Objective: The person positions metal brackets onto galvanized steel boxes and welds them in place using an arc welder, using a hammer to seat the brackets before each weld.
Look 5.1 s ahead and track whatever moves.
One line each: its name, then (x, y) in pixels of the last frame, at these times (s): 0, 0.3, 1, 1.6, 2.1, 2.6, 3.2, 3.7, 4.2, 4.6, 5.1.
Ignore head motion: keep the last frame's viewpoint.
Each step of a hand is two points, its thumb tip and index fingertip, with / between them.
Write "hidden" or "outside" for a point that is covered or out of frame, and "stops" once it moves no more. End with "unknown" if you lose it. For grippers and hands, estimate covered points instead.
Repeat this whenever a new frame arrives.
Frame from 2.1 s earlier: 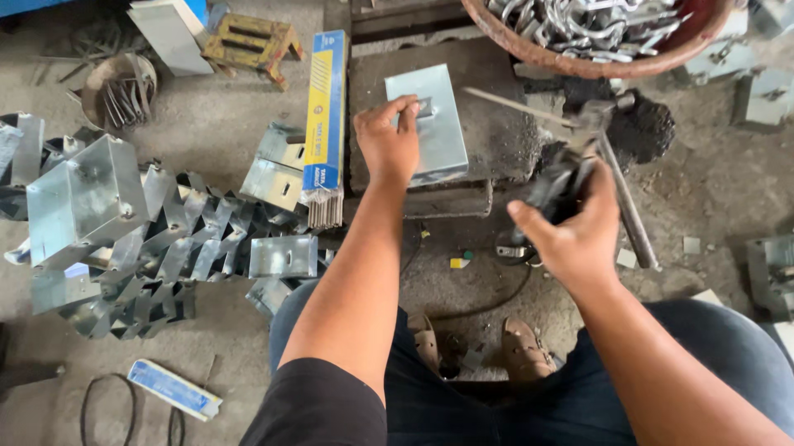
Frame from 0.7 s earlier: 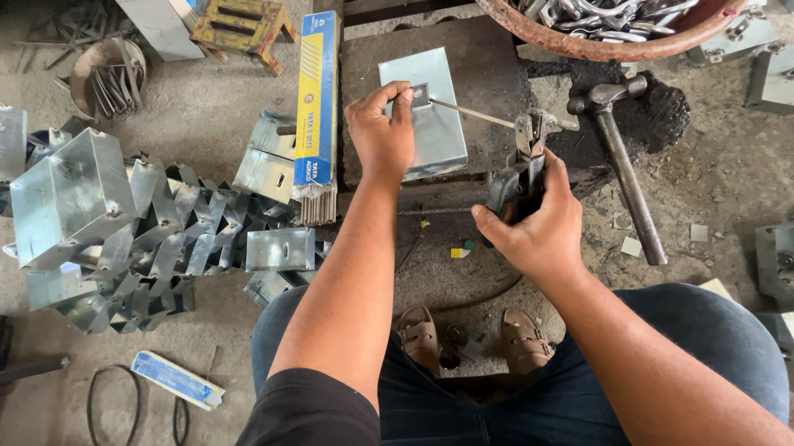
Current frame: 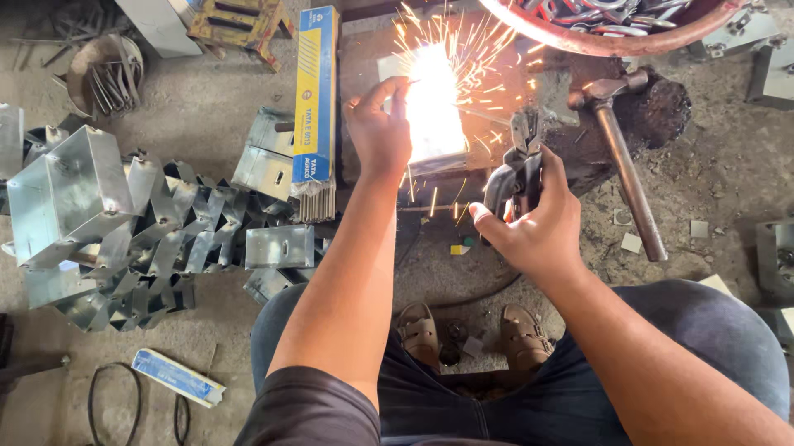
black welding electrode holder with rod: (519, 173) (514, 176) (521, 171) (538, 164) (583, 162) (614, 170) (631, 163) (599, 151) (577, 158) stops
galvanized steel box: (423, 108) (423, 108) (423, 108) (423, 108) (423, 108) (409, 91) (450, 76) (447, 127) (452, 121) stops
steel bracket with ring: hidden hidden hidden hidden (415, 89) (437, 110) (443, 61) (443, 122) hidden hidden hidden
left hand: (404, 91)/(405, 86) (403, 91)/(410, 85) (407, 86)/(406, 83) (406, 88)/(403, 84) (431, 128)/(370, 111) (407, 124)/(365, 120) (384, 134)/(437, 122) (389, 174)/(380, 91) stops
right hand: (476, 208)/(521, 157) (473, 210)/(523, 151) (478, 203)/(526, 151) (490, 191)/(536, 152) (586, 139)/(591, 132) (615, 143)/(621, 142) (629, 142)/(643, 137) (566, 176)/(618, 124) (544, 187)/(593, 126) (543, 184)/(573, 141) (544, 185)/(563, 159)

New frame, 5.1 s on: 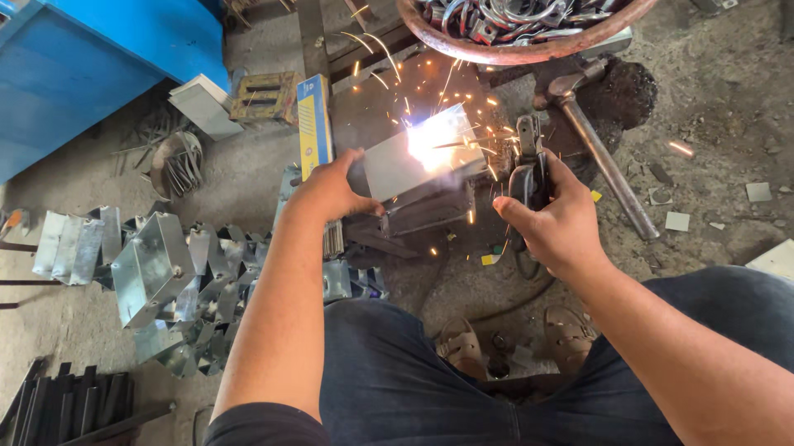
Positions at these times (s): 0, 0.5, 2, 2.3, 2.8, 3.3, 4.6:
black welding electrode holder with rod: (528, 176) (527, 180) (411, 255) (409, 255) (398, 260) (399, 256) (594, 220)
left hand: (380, 219)/(358, 150) (380, 219)/(358, 149) (532, 324)/(536, 286) (539, 320)/(550, 287) (548, 315)/(564, 276) (538, 317)/(535, 282) (495, 283)/(493, 247)
right hand: (498, 204)/(517, 175) (501, 200)/(515, 184) (419, 269)/(402, 233) (418, 268)/(398, 233) (410, 270)/(387, 236) (409, 266)/(387, 231) (604, 206)/(599, 179)

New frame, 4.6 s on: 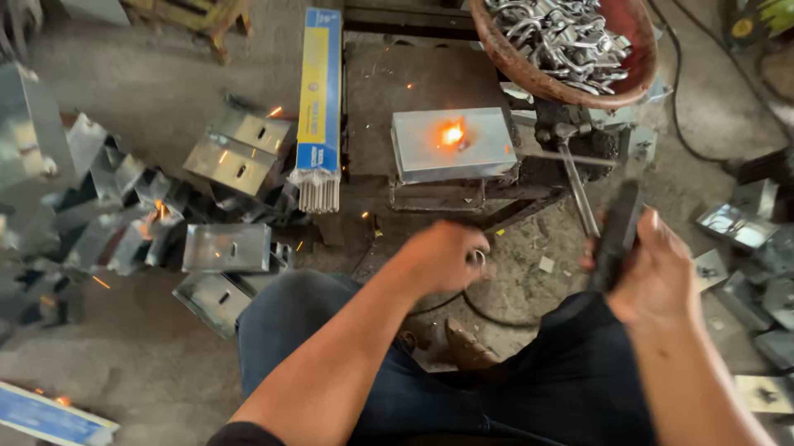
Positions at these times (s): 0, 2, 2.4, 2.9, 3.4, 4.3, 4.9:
black welding electrode holder with rod: (617, 233) (670, 410) hidden hidden hidden hidden hidden
galvanized steel box: (227, 248) (227, 248) (227, 248) (201, 241) (277, 201) (467, 205) (460, 163)
left hand: (486, 272)/(479, 244) (301, 210)/(285, 192) (234, 282)/(219, 277) (258, 273)/(247, 264) (214, 149)/(222, 149) (522, 125)/(515, 106) (593, 125)/(582, 92)
right hand: (643, 222)/(621, 207) (630, 403)/(632, 350) unknown

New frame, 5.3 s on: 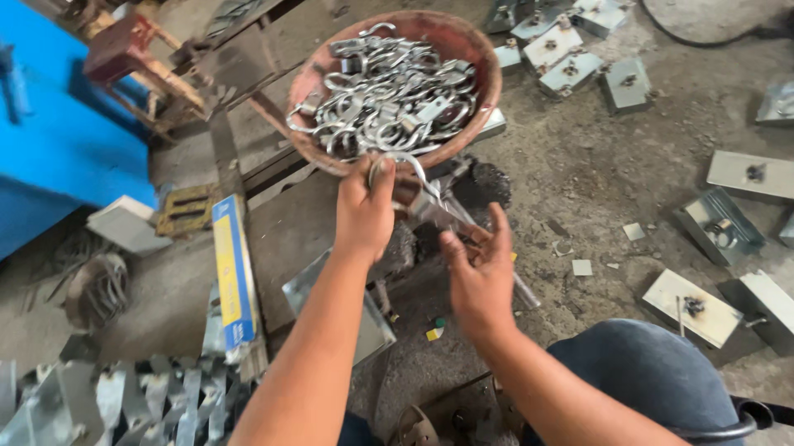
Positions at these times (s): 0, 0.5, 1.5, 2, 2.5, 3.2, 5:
galvanized steel box: (337, 310) (337, 310) (337, 310) (337, 310) (337, 310) (265, 280) (322, 242)
ball-peen hammer with metal handle: (486, 242) (459, 223) (397, 240) (447, 334) outside (428, 224) (458, 247)
steel bracket with ring: (416, 192) (311, 291) (329, 288) (334, 281) (337, 281) (272, 283) (301, 235)
left hand: (395, 163)/(403, 170) (292, 266)/(289, 264) (306, 264)/(305, 266) (305, 261)/(309, 260) (305, 269)/(299, 260) (242, 294)/(235, 300) (293, 238)/(286, 233)
right hand: (445, 240)/(488, 208) (461, 266)/(482, 214) (430, 293)/(443, 286) (427, 385)/(429, 357) outside/(392, 412) (475, 268)/(474, 235) (572, 228)/(585, 209)

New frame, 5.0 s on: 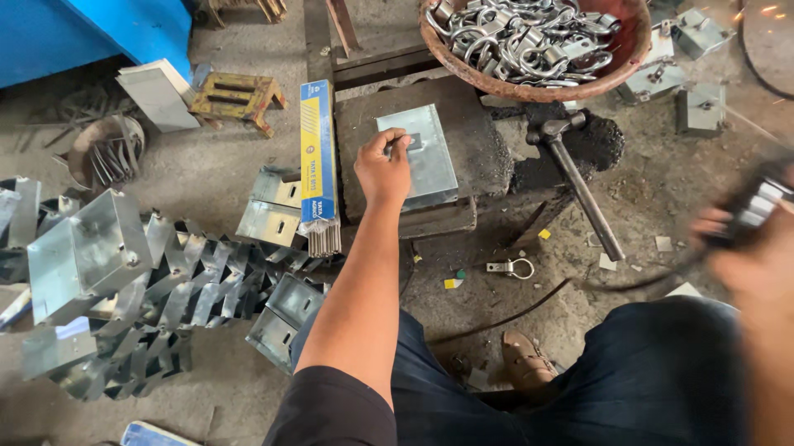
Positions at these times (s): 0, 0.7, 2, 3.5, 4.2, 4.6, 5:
black welding electrode holder with rod: (751, 208) (507, 199) (500, 195) (563, 157) (563, 146) (569, 171) (611, 148)
galvanized steel box: (418, 155) (418, 155) (418, 155) (418, 155) (422, 146) (424, 149) (437, 164)
steel bracket with ring: (409, 142) (418, 147) hidden (424, 147) (422, 136) (430, 134) (438, 155)
left hand: (405, 141)/(401, 134) (412, 142)/(405, 139) (413, 138)/(377, 123) (409, 140)/(375, 126) (468, 185)/(392, 163) (369, 192)/(437, 188) (401, 198)/(385, 135)
right hand: (734, 175)/(743, 166) (472, 229)/(504, 190) (468, 228)/(506, 181) (518, 189)/(554, 157) (533, 193)/(593, 136) (555, 209)/(600, 153) (601, 169)/(618, 130)

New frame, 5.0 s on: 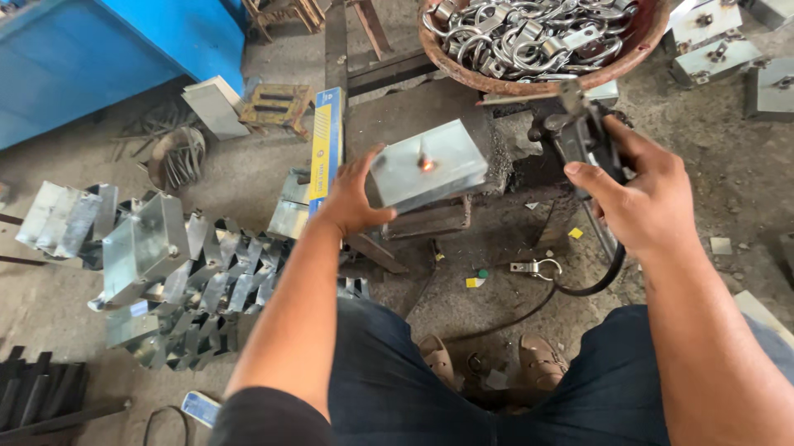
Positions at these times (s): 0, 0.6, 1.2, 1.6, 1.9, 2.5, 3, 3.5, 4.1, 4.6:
black welding electrode holder with rod: (588, 146) (519, 190) (518, 187) (518, 185) (518, 186) (543, 163) (388, 272) (383, 261) (387, 252) (389, 254)
left hand: (389, 202)/(374, 142) (384, 226)/(368, 155) (385, 224)/(367, 153) (385, 222)/(369, 154) (385, 223)/(368, 156) (462, 277)/(438, 227) (504, 337)/(505, 290) (488, 290)/(492, 253) (500, 316)/(506, 277) (500, 317)/(506, 282)
right hand: (572, 170)/(602, 126) (511, 221)/(534, 174) (511, 218)/(534, 171) (515, 213)/(528, 171) (514, 215)/(529, 174) (545, 189)/(559, 129) (406, 309)/(390, 262) (393, 295)/(388, 248) (398, 287)/(393, 241) (401, 287)/(394, 240)

